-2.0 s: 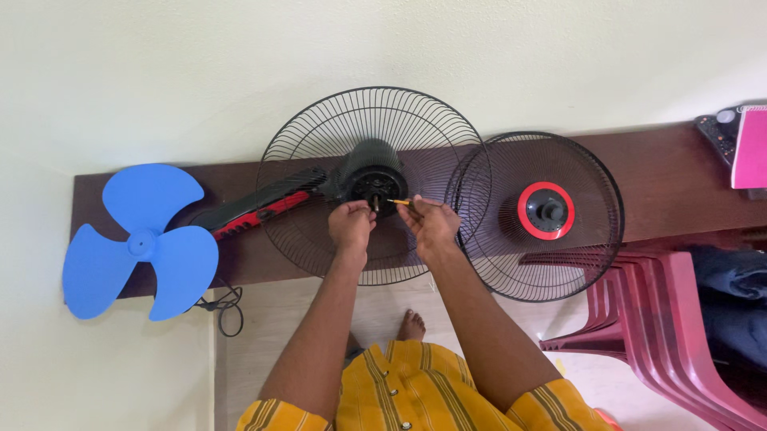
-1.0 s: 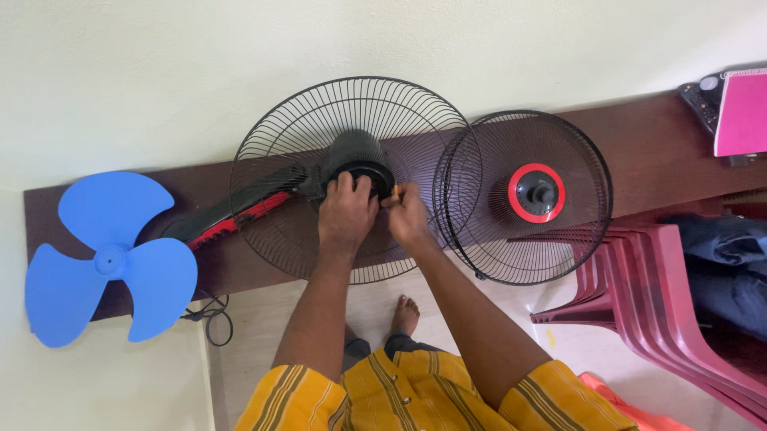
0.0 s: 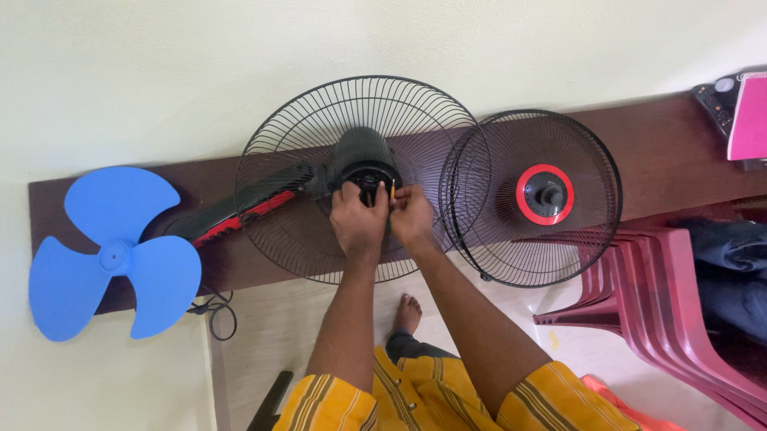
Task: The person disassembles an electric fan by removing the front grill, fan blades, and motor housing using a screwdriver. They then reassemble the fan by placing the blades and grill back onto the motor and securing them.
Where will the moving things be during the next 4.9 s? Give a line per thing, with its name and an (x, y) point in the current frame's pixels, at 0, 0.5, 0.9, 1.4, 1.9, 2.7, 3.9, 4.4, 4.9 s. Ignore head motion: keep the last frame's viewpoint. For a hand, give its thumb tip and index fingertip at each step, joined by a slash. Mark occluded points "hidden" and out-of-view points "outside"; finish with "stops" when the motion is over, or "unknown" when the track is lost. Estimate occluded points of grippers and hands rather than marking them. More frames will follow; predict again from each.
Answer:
left hand: (382, 186)/(358, 193) (362, 179)/(372, 203) (370, 197)/(346, 197) (385, 205)/(371, 186) (378, 200)/(370, 182) (363, 183)/(365, 206) (381, 196)/(355, 189) (385, 194)/(347, 190) (379, 201)/(368, 184)

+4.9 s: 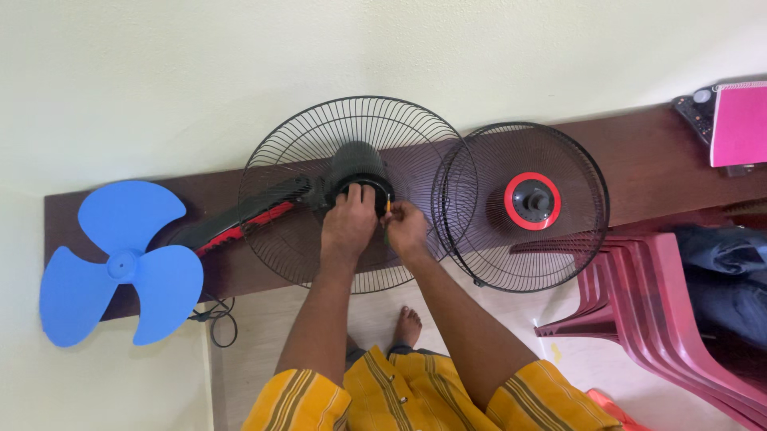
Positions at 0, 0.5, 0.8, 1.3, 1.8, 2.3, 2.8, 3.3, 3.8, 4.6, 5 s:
small yellow and green screwdriver: (388, 208) (382, 205) (380, 203) (377, 200) (376, 196) (353, 186) (382, 199) (358, 197) (378, 195) (371, 203) (382, 209)
black plastic lock nut: (366, 199) (355, 200) (365, 203) (350, 198) (346, 197) (342, 195) (346, 200) (347, 199) (354, 196) (356, 206) (363, 206)
left hand: (374, 210)/(363, 194) (370, 200)/(338, 207) (360, 196)/(345, 211) (346, 202)/(338, 198) (338, 211)/(342, 199) (336, 215)/(346, 213) (326, 188)/(328, 208) (327, 185)/(326, 211) (327, 186)/(325, 221) (332, 186)/(334, 215) (335, 189)/(336, 216)
right hand: (389, 213)/(386, 209) (381, 209)/(379, 208) (374, 200)/(373, 212) (352, 190)/(357, 208) (346, 192)/(369, 199) (334, 209)/(357, 188) (354, 188)/(359, 204) (340, 211)/(365, 192) (342, 202)/(370, 204) (346, 218)/(377, 202) (353, 206)/(390, 209)

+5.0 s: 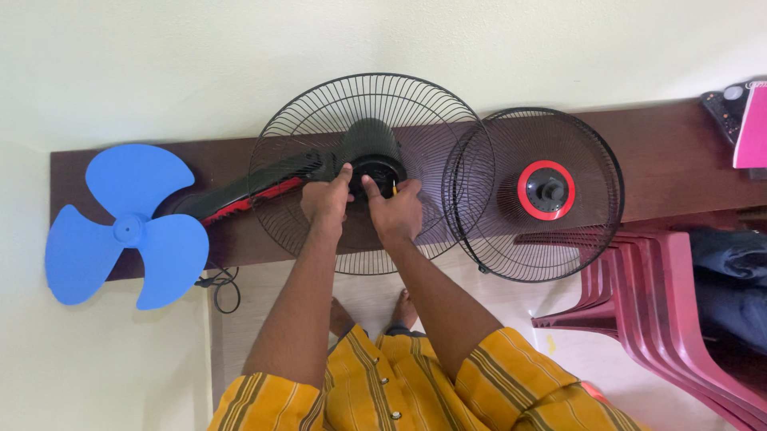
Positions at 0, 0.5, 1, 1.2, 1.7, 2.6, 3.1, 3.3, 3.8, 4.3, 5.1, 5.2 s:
small yellow and green screwdriver: (394, 190) (376, 177) (393, 188) (384, 184) (386, 186) (383, 191) (387, 174) (383, 171) (377, 175) (371, 179) (382, 185) (381, 183)
large black wire rear grill: (372, 175) (372, 175) (372, 175) (372, 175) (372, 175) (367, 179) (373, 173) (369, 174) (366, 185) (364, 185) stops
black plastic lock nut: (375, 186) (369, 182) (373, 181) (374, 183) (378, 181) (370, 186) (364, 185) (362, 185) (356, 184) stops
black and red fan body with motor: (283, 178) (283, 178) (283, 178) (283, 178) (283, 178) (277, 181) (279, 198) (279, 198) (278, 203) stops
left hand: (348, 166)/(348, 194) (358, 171)/(347, 192) (355, 169)/(348, 191) (358, 172)/(350, 197) (356, 171)/(349, 199) (367, 186)/(376, 194) (365, 170)/(372, 187) (360, 169)/(364, 190) (352, 200)/(346, 178) (370, 203)/(358, 173) (371, 194)/(345, 182) (372, 197)/(343, 199)
right hand: (365, 185)/(402, 191) (357, 195)/(385, 174) (368, 175)/(371, 196) (357, 188)/(390, 187) (363, 175)/(401, 187) (371, 187)/(370, 207) (373, 172)/(369, 190) (369, 170)/(366, 185) (366, 178)/(361, 194) (357, 179)/(356, 201) (350, 188)/(390, 178) (349, 187)/(388, 177)

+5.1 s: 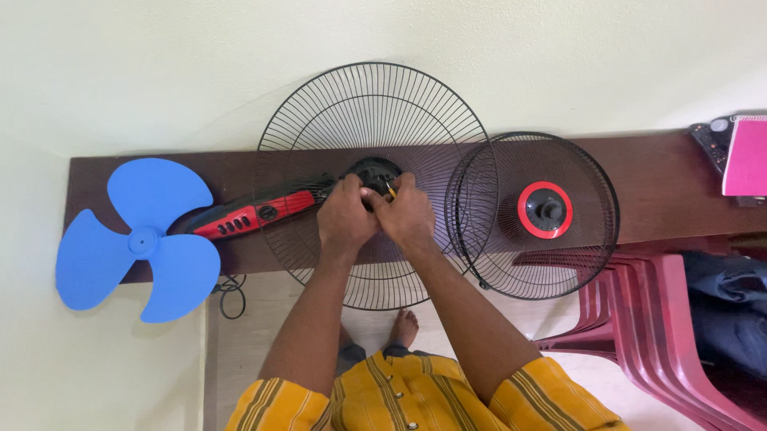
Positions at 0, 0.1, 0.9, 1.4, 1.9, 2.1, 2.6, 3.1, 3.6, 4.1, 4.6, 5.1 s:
small yellow and green screwdriver: (392, 192) (391, 190) (392, 190) (383, 189) (395, 181) (396, 181) (399, 178) (399, 177) (393, 178) (400, 180) (403, 177) (445, 162)
black plastic lock nut: (370, 195) (367, 196) (367, 197) (360, 191) (361, 186) (348, 178) (350, 185) (365, 180) (372, 176) (378, 177) (381, 173) (424, 151)
left hand: (380, 201)/(355, 188) (381, 204)/(353, 205) (377, 204)/(354, 189) (375, 194)/(361, 180) (373, 194)/(358, 181) (362, 182)/(351, 172) (363, 197)/(347, 171) (379, 201)/(348, 169) (372, 199)/(360, 178) (374, 196)/(368, 181) (365, 191)/(363, 183) (353, 187)/(359, 182)
right hand: (362, 193)/(399, 185) (361, 192)/(398, 184) (359, 190)/(398, 185) (358, 185)/(368, 173) (377, 166)/(372, 195) (367, 180)/(368, 193) (370, 177)/(371, 191) (377, 178)/(380, 191) (384, 174)/(379, 186) (388, 178)/(383, 188) (390, 175)/(387, 185) (429, 156)/(423, 165)

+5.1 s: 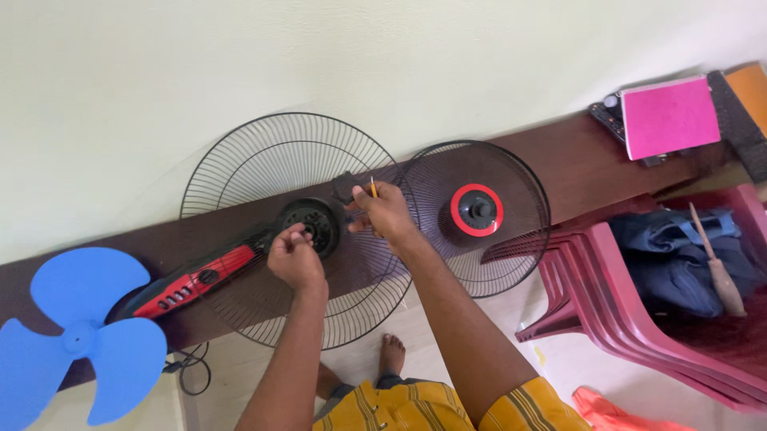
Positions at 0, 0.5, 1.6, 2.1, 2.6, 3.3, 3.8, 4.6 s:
small yellow and green screwdriver: (374, 190) (466, 170) (479, 215) (448, 181) (366, 197) (323, 231) hidden hidden
large black wire rear grill: (302, 229) (302, 229) (302, 229) (302, 229) (302, 229) (302, 229) (302, 229) (333, 239)
black plastic lock nut: (346, 187) (440, 156) (451, 202) (453, 207) (455, 213) stops
black and red fan body with motor: (228, 262) (228, 262) (228, 262) (228, 262) (228, 262) (228, 262) (228, 262) (255, 266)
left hand: (296, 233)/(300, 226) (280, 234)/(291, 221) (278, 229)/(289, 219) (285, 229)/(292, 219) (292, 230)/(294, 227) (304, 235)/(307, 235) (285, 258)/(264, 247) (325, 263)/(291, 239)
right hand: (356, 188)/(355, 198) (449, 162)/(443, 168) (457, 204)/(456, 210) (424, 172)/(426, 179) (340, 199)/(346, 202) (308, 236)/(306, 231) (309, 234)/(309, 235) (341, 242)/(331, 239)

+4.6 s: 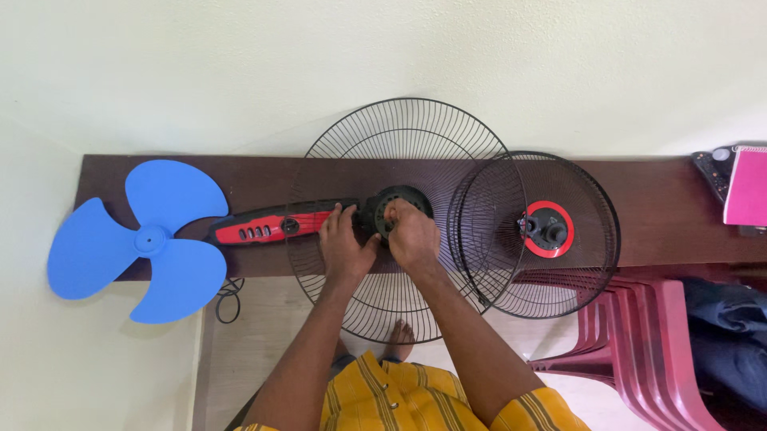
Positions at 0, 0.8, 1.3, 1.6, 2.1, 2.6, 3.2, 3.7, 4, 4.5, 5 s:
small yellow and green screwdriver: hidden hidden (410, 212) (557, 186) (467, 258) (450, 256) (442, 243) (439, 236) (443, 244) (451, 230) (527, 218)
left hand: (377, 238)/(350, 206) (289, 235)/(267, 229) (288, 229)/(312, 235) (287, 230)/(311, 236) (290, 231)/(315, 238) (285, 230)/(312, 238) (282, 226)/(309, 235) (279, 228)/(306, 237) (273, 229)/(299, 238) (268, 230)/(294, 236) (281, 218)/(309, 224)
right hand: (401, 223)/(392, 216) (396, 209)/(394, 216) (394, 212)/(393, 207) (528, 177)/(547, 179) (462, 233)/(444, 232) (448, 228)/(434, 227) (441, 234)/(434, 233) (435, 233)/(431, 227) (435, 238)/(429, 229) (448, 219)/(435, 219) (564, 175)/(497, 181)

